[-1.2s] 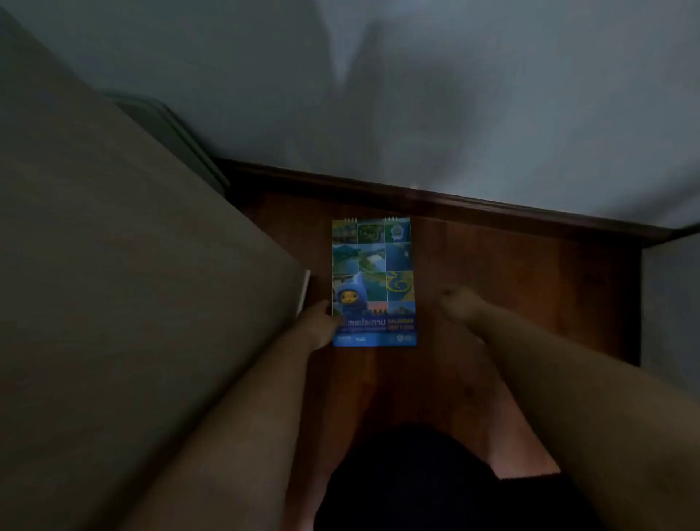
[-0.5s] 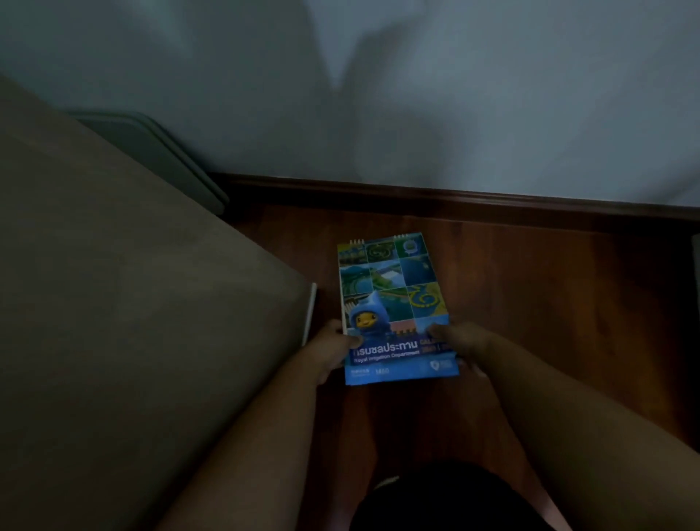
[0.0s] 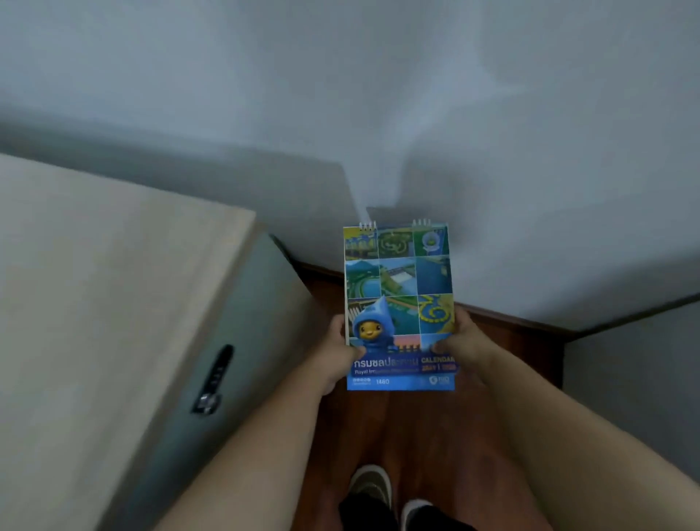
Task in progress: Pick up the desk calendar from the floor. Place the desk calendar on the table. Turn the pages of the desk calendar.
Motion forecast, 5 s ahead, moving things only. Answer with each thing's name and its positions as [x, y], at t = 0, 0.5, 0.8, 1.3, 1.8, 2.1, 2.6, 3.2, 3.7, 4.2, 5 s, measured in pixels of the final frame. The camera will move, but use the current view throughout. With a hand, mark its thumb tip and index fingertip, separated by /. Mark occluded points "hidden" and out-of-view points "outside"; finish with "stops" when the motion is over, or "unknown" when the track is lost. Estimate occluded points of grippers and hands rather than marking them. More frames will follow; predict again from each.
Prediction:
blue spiral-bound desk calendar: [399, 307] outside hidden hidden hidden outside outside hidden hidden hidden hidden
left hand: [365, 353]/[358, 320] [94, 193]/[84, 96] unknown
right hand: [433, 353]/[435, 318] [270, 45]/outside unknown

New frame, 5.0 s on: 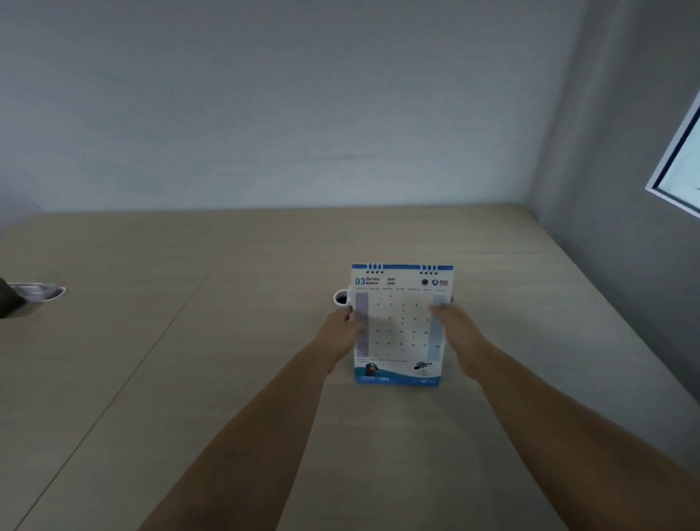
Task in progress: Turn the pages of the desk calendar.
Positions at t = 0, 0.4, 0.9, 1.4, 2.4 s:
blue spiral-bound desk calendar: [400, 325] [400, 331] [404, 347] [399, 330] [392, 293]
left hand: [365, 326]/[369, 313] [381, 351]/[372, 323] [365, 329]/[364, 330] [352, 282]/[353, 280] [347, 239]/[351, 252]
right hand: [429, 307]/[424, 300] [412, 341]/[437, 322] [436, 323]/[435, 326] [449, 247]/[443, 246] [430, 231]/[440, 237]

